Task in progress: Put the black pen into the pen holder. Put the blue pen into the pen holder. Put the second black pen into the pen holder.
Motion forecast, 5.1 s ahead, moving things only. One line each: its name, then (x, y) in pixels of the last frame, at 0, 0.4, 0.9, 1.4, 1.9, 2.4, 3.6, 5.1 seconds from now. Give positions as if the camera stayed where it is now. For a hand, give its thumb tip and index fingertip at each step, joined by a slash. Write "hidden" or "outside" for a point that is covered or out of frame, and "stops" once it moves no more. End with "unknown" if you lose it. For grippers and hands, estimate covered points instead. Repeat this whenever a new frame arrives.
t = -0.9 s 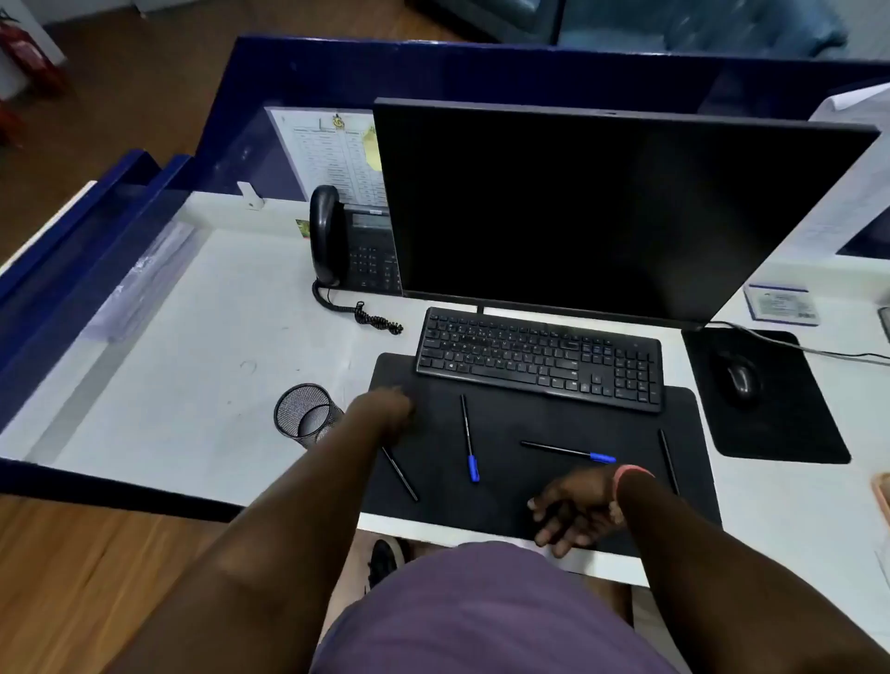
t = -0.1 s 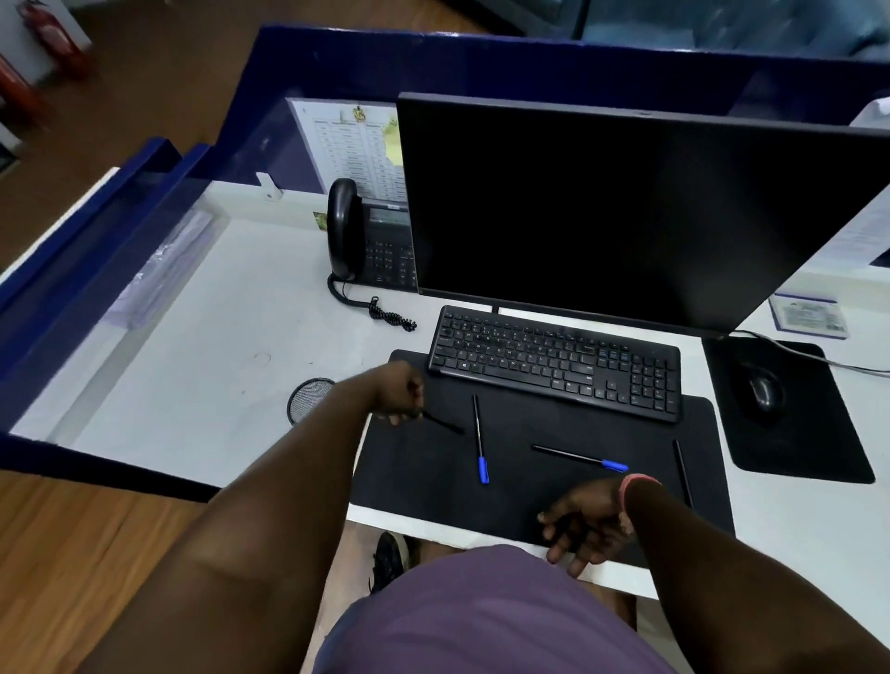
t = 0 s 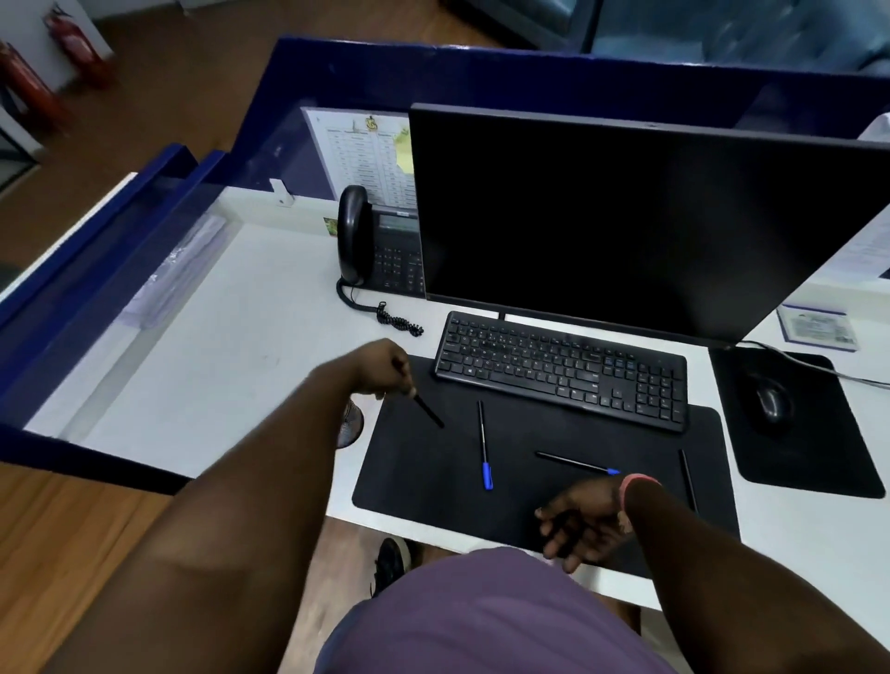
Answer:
black pen with blue cap: (419, 402) (312, 376) (329, 412) (323, 399) stops
black pen with blue cap: (484, 445) (484, 445) (484, 445) (484, 445) (487, 452) (476, 447) (326, 402) hidden
black pen with blue cap: (581, 464) (579, 462) (575, 460) (572, 458) (586, 465) (583, 462) hidden (506, 394)
left hand: (402, 394)/(402, 395) (293, 364)/(291, 364) (325, 406)/(320, 404) (379, 347)/(362, 346) (461, 449)/(482, 446) (481, 452)/(485, 437) (327, 380)/(313, 379) (348, 351)/(348, 349)
right hand: (537, 518)/(547, 537) (509, 476)/(515, 494) (504, 459)/(508, 475) (549, 449)/(554, 457) (597, 457)/(600, 464) (601, 448)/(598, 454) (530, 439)/(528, 446) (528, 422)/(534, 422)

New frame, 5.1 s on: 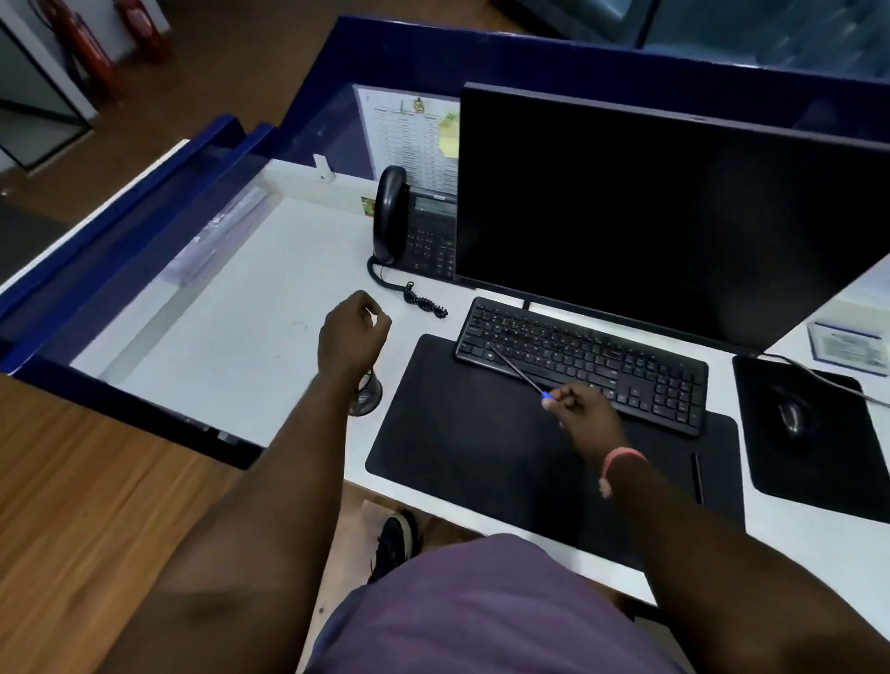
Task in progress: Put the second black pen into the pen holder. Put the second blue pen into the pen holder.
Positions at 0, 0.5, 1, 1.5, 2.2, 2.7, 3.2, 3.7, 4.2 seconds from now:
black pen with blue cap: (349, 365) (349, 365) (349, 365) (349, 365) (349, 365) (349, 365) (349, 365) (349, 365) (350, 336)
black pen with blue cap: hidden (351, 361) (351, 361) (351, 361) (351, 361) (351, 361) (351, 361) (351, 361) (354, 337)
black pen with blue cap: (526, 378) (390, 343) (356, 361) (356, 361) (356, 361) (356, 361) (356, 361) (356, 361) (360, 337)
black pen with blue cap: (698, 484) (698, 484) (698, 484) (698, 484) (656, 457) (444, 335) (353, 350) (359, 370) (370, 345)
black mesh pen holder: (360, 389) (360, 389) (360, 389) (360, 389) (360, 389) (360, 389) (360, 389) (360, 389) (358, 360)
left hand: (379, 319)/(379, 317) (311, 315)/(310, 312) (320, 319)/(317, 313) (402, 307)/(397, 296) (445, 304)/(442, 293) (399, 296)/(396, 286) (301, 309)/(302, 299) (323, 349)/(314, 353) (324, 356)/(328, 349)
right hand: (545, 408)/(550, 408) (399, 341)/(401, 340) (405, 363)/(399, 358) (609, 461)/(613, 461) (654, 496)/(658, 506) (481, 348)/(483, 346) (372, 349)/(381, 348) (381, 353)/(380, 346) (460, 386)/(464, 390)

